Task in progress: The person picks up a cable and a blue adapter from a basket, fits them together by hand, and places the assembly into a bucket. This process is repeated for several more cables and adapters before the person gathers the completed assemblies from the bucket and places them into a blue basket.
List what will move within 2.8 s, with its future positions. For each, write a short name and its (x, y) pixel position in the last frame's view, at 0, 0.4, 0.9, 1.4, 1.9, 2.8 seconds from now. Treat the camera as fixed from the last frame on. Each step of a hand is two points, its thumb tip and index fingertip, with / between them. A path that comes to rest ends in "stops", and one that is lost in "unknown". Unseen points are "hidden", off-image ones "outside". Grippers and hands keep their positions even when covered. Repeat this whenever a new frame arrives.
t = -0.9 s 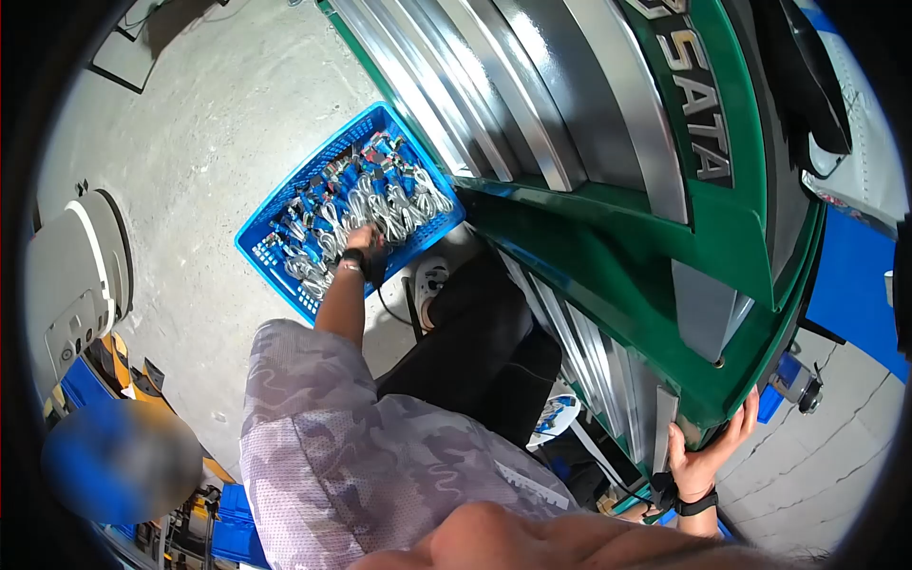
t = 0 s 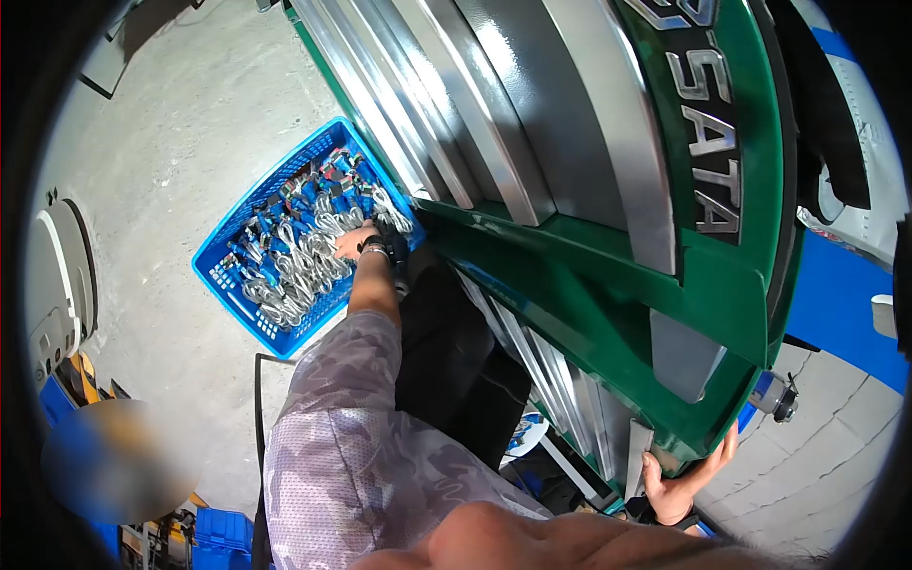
bunch of grey cables with blue adapters: hidden (322, 226) (269, 289) (768, 539) (754, 446) (754, 446)
left hand: (369, 223)/(344, 244) (343, 239)/(329, 246) (300, 336)/(297, 316) (702, 567)/(728, 547) (788, 437)/(795, 418) (779, 458)/(765, 448)
right hand: (647, 457)/(722, 428) (653, 453)/(720, 424) (658, 482)/(723, 469) (667, 509)/(716, 497) (692, 501)/(712, 487) (752, 487)/(753, 479)

